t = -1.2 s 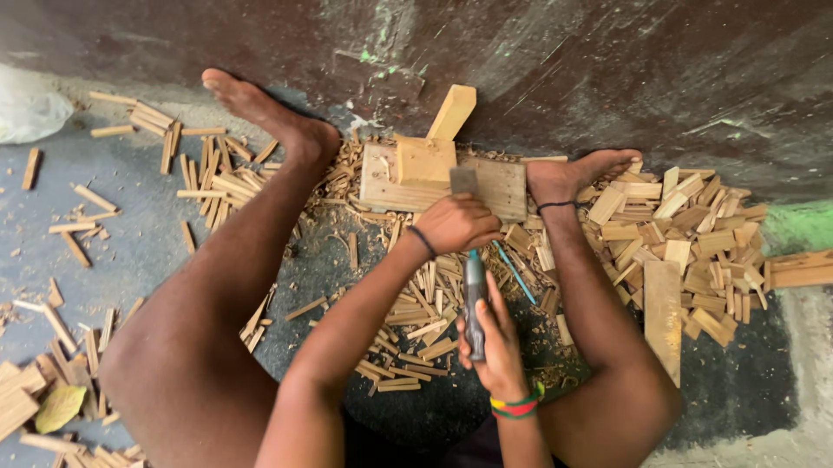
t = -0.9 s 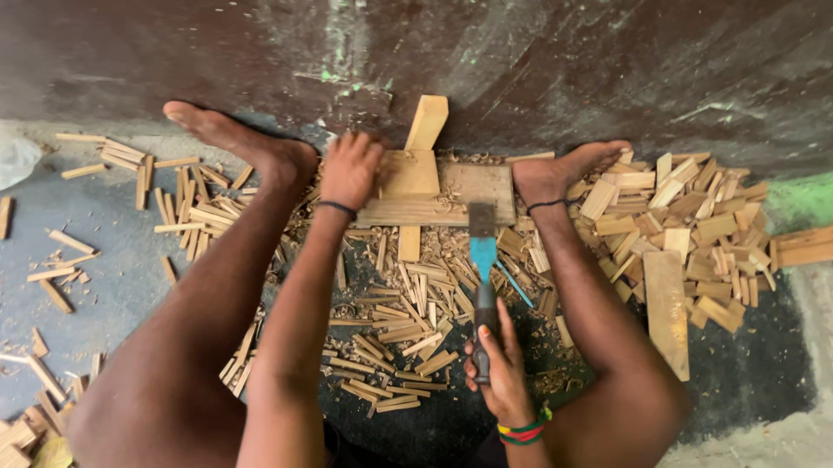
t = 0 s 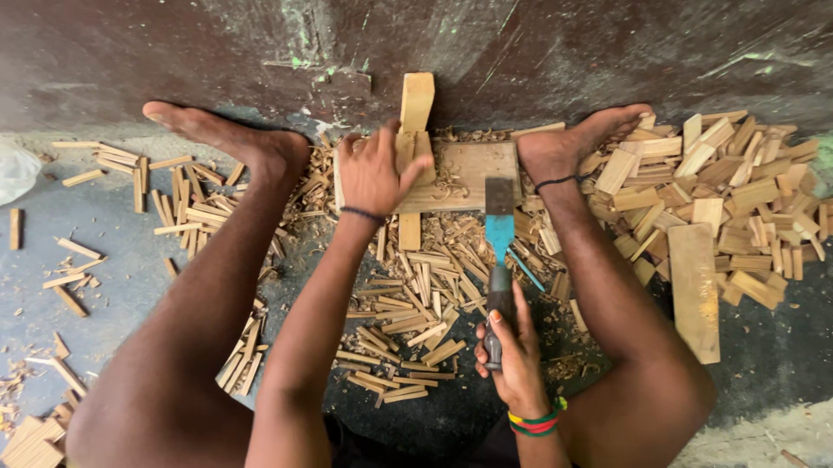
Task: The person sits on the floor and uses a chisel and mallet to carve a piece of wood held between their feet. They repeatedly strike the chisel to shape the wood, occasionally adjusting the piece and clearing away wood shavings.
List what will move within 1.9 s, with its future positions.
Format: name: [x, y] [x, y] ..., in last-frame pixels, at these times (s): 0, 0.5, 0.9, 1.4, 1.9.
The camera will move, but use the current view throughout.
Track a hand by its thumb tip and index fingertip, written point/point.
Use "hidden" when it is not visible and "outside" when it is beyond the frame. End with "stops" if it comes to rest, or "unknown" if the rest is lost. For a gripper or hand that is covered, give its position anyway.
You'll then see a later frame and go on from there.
chisel with blue neck and dark handle: [500, 270] [443, 265] [432, 258] [443, 220] [445, 248]
small square wooden block: [404, 160] [382, 153] stops
left hand: [429, 156]/[393, 123] [494, 271]/[483, 242] [479, 245]/[452, 245] [494, 189]/[473, 193] [483, 212]/[460, 222]
right hand: [494, 317]/[514, 282] [448, 315]/[463, 275] [440, 307]/[454, 271] [447, 253]/[459, 222] [448, 292]/[461, 256]

